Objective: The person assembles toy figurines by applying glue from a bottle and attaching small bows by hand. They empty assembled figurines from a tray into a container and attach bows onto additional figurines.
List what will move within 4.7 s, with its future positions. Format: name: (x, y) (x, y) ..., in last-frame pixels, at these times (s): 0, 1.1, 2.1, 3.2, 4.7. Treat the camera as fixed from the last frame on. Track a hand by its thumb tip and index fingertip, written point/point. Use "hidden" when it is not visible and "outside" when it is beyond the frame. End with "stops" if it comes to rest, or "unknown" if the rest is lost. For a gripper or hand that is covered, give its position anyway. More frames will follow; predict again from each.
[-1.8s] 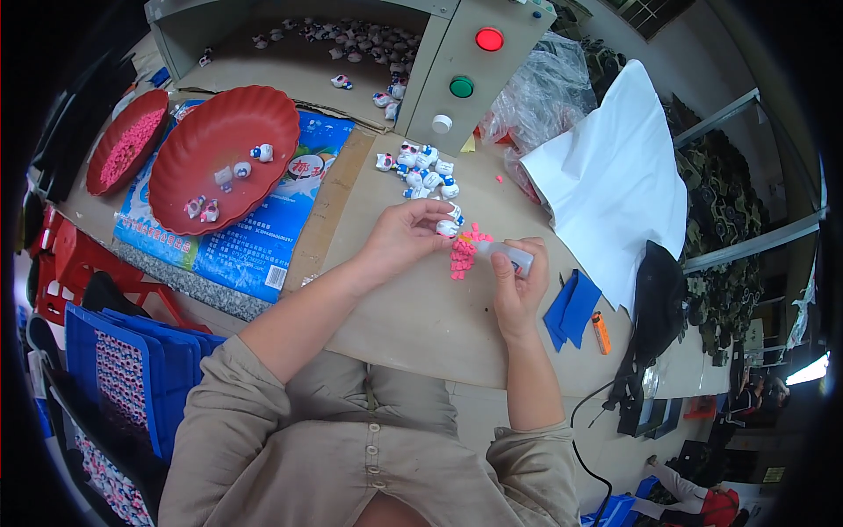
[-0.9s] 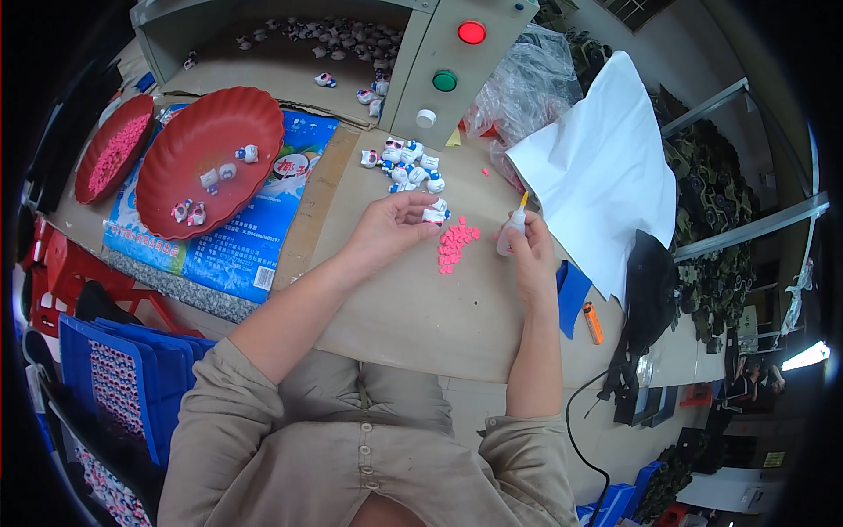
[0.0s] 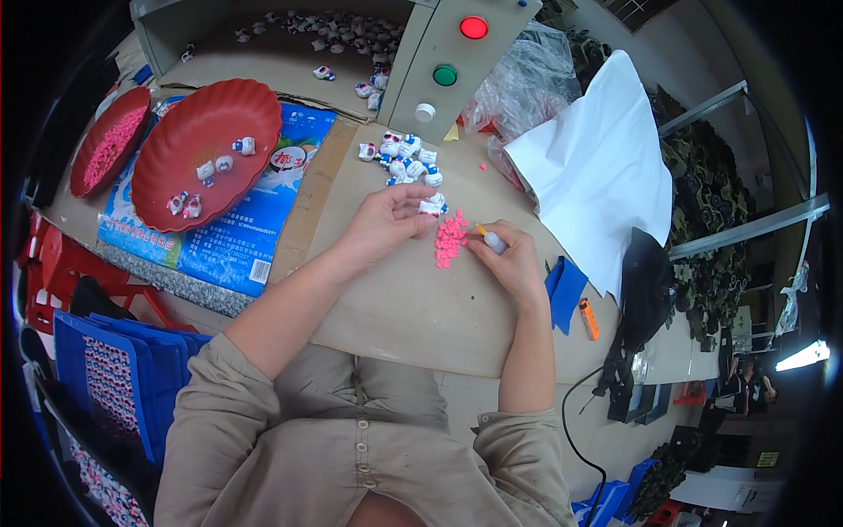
white and blue cat figurine: (431, 207) (442, 231) (439, 231) hidden (411, 223)
white and blue cat figurine: hidden (416, 195) (416, 195) (417, 196) (435, 221)
left hand: (433, 221)/(436, 198) (440, 247)/(453, 223) (442, 240)/(453, 222) (421, 211)/(415, 186) (435, 233)/(440, 216)
right hand: (472, 246)/(476, 238) (459, 240)/(463, 236) (453, 241)/(452, 235) (505, 219)/(492, 211) (489, 240)/(500, 233)

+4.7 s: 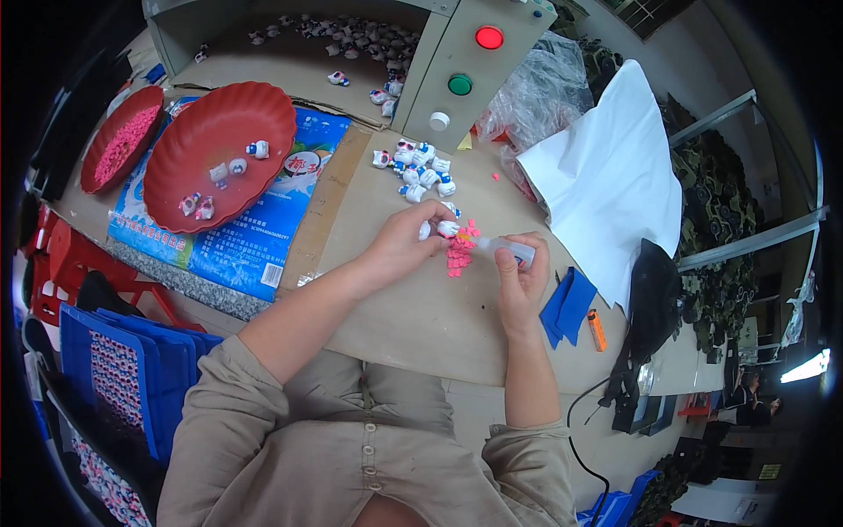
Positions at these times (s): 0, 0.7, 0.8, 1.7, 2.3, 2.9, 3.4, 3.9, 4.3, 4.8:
glue bottle with yellow nozzle: (507, 249) (505, 252) (505, 252) (511, 250) (497, 251) (503, 244) (495, 246) (492, 249) (490, 250) (504, 233)
white and blue cat figurine: (424, 231) (425, 230) (425, 231) (424, 230) (421, 227) (430, 239) (430, 242) (427, 239) (428, 241) (241, 158)
white and blue cat figurine: (448, 229) (447, 229) (447, 228) (447, 227) (447, 222) (454, 235) (453, 240) (453, 237) (451, 239) (257, 151)
left hand: (448, 242)/(453, 224) (447, 244)/(452, 224) (448, 243)/(452, 224) (447, 242)/(451, 222) (451, 240)/(458, 218) (451, 250)/(462, 228) (449, 253)/(463, 233) (456, 242)/(466, 230) (455, 245)/(468, 238) (248, 155)/(244, 137)
right hand: (501, 250)/(512, 243) (492, 253)/(510, 243) (490, 255)/(510, 243) (497, 251)/(511, 245) (483, 253)/(488, 237) (473, 242)/(475, 238) (466, 244)/(469, 241) (465, 244)/(466, 238) (463, 245)/(463, 242) (510, 229)/(502, 219)

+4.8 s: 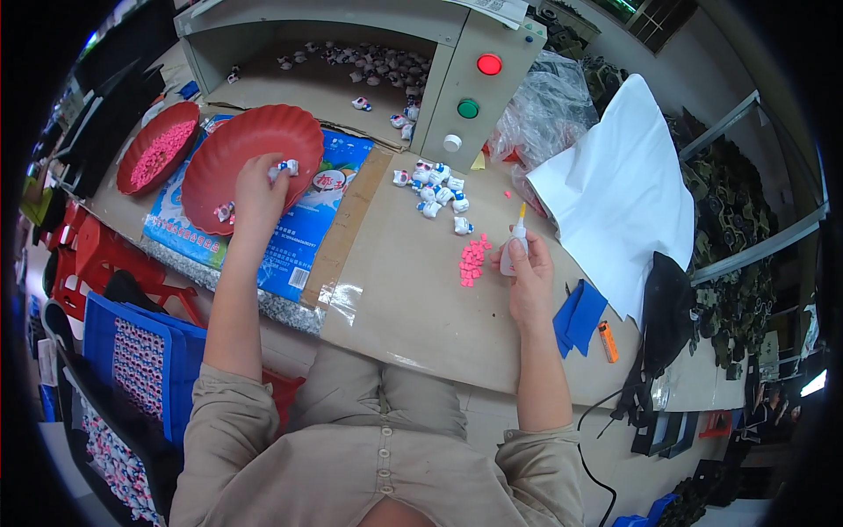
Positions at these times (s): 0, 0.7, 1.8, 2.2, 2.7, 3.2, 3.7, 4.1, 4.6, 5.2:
glue bottle with yellow nozzle: (515, 246) (527, 252) (511, 259) (506, 262) (506, 261) (508, 262) (515, 259) (520, 259) (510, 270) (504, 269)
white and blue cat figurine: (274, 173) (256, 207) stops
white and blue cat figurine: (428, 208) (451, 235) stops
left hand: (281, 170)/(277, 154) (453, 247)/(464, 231) (454, 260)/(460, 238) stops
right hand: (520, 242)/(514, 234) (532, 249)/(531, 241) unknown

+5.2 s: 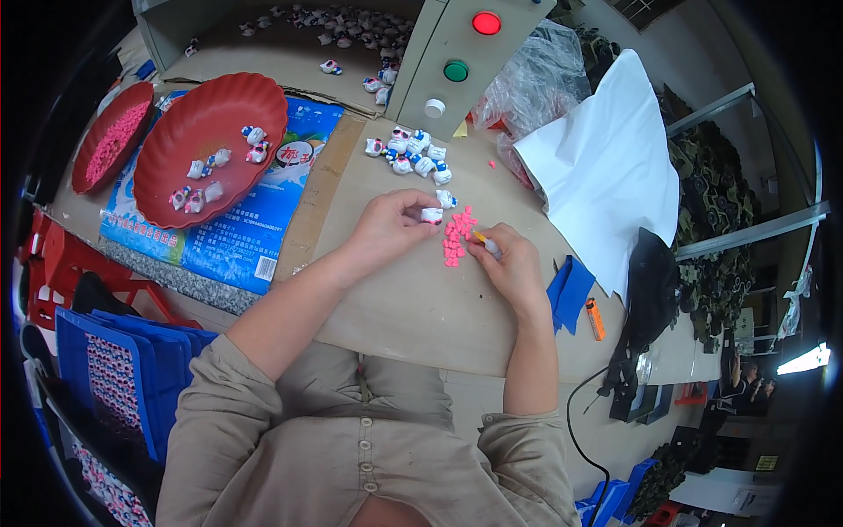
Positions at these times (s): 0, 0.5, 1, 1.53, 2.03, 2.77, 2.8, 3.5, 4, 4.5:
glue bottle with yellow nozzle: (489, 245) (493, 239) (485, 239) (481, 242) (491, 237) (522, 219) (522, 219) (505, 237) stops
white and blue cat figurine: (432, 215) (444, 226) (443, 230) (441, 229) (430, 216) (400, 186) (401, 189) (414, 216) stops
white and blue cat figurine: (402, 165) (402, 165) (402, 165) (402, 165) (402, 165) (407, 165) (406, 166) (439, 216) stops
small pink bow: hidden (457, 231) (449, 234) (448, 233) (432, 213) hidden hidden hidden hidden hidden
left hand: (433, 231)/(438, 209) (444, 242)/(453, 216) (440, 245)/(456, 223) (444, 234)/(455, 222) (431, 219)/(443, 210) (403, 199)/(404, 178) (403, 202)/(406, 179) (444, 232)/(448, 212) stops
right hand: (474, 251)/(479, 240) (465, 235)/(466, 231) (455, 237)/(459, 232) (455, 237)/(454, 232) (469, 234)/(470, 226) (529, 220)/(525, 210) (531, 220)/(527, 210) (505, 236)/(509, 227) (496, 238)/(501, 231) (494, 238)/(500, 231)

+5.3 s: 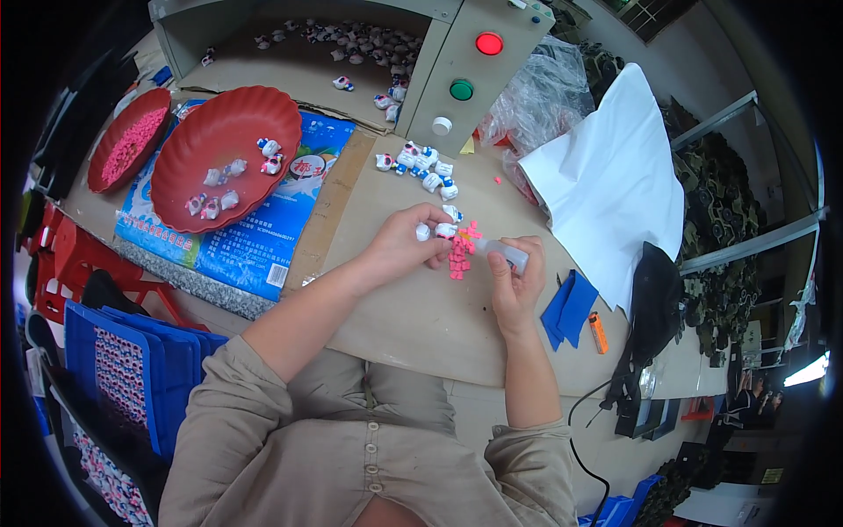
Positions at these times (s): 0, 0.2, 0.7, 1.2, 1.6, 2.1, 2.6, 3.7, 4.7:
glue bottle with yellow nozzle: (503, 253) (503, 252) (514, 248) (510, 257) (489, 264) (497, 249) (491, 249) (489, 257) (495, 251)
white and blue cat figurine: (423, 232) (421, 231) (423, 231) (418, 226) (420, 228) (428, 239) (430, 243) stops
left hand: (450, 246)/(451, 230) (448, 246)/(451, 229) (448, 245)/(451, 228) (445, 241)/(448, 222) (448, 243)/(451, 224) (453, 251)/(462, 234) (451, 257)/(465, 239) stops
right hand: (493, 255)/(506, 246) (492, 255)/(505, 247) (505, 250)/(514, 241) (494, 259)/(500, 244) (472, 271)/(475, 261) (472, 248)/(474, 244) (466, 248)/(469, 241) (464, 255)/(464, 249) (472, 245)/(468, 239)

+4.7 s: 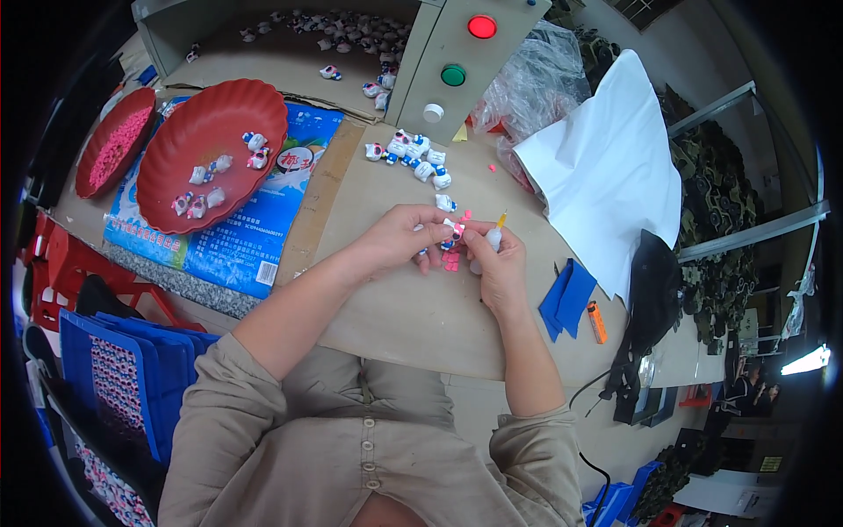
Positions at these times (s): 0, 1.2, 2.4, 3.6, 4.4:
glue bottle with yellow nozzle: (491, 241) (500, 240) (514, 228) (492, 241) (495, 242)
white and blue cat figurine: (420, 240) (391, 189) (253, 134) stops
white and blue cat figurine: (450, 233) (417, 176) (258, 159) stops
white and blue cat figurine: (374, 152) (374, 152) (432, 215) (432, 226) (431, 223)
left hand: (453, 230)/(460, 235) (410, 187)/(416, 167) (436, 229)/(442, 210) stops
right hand: (467, 235)/(463, 230) (494, 233)/(491, 220) (517, 230)/(518, 219) (488, 244)/(497, 233) (486, 244)/(498, 235)

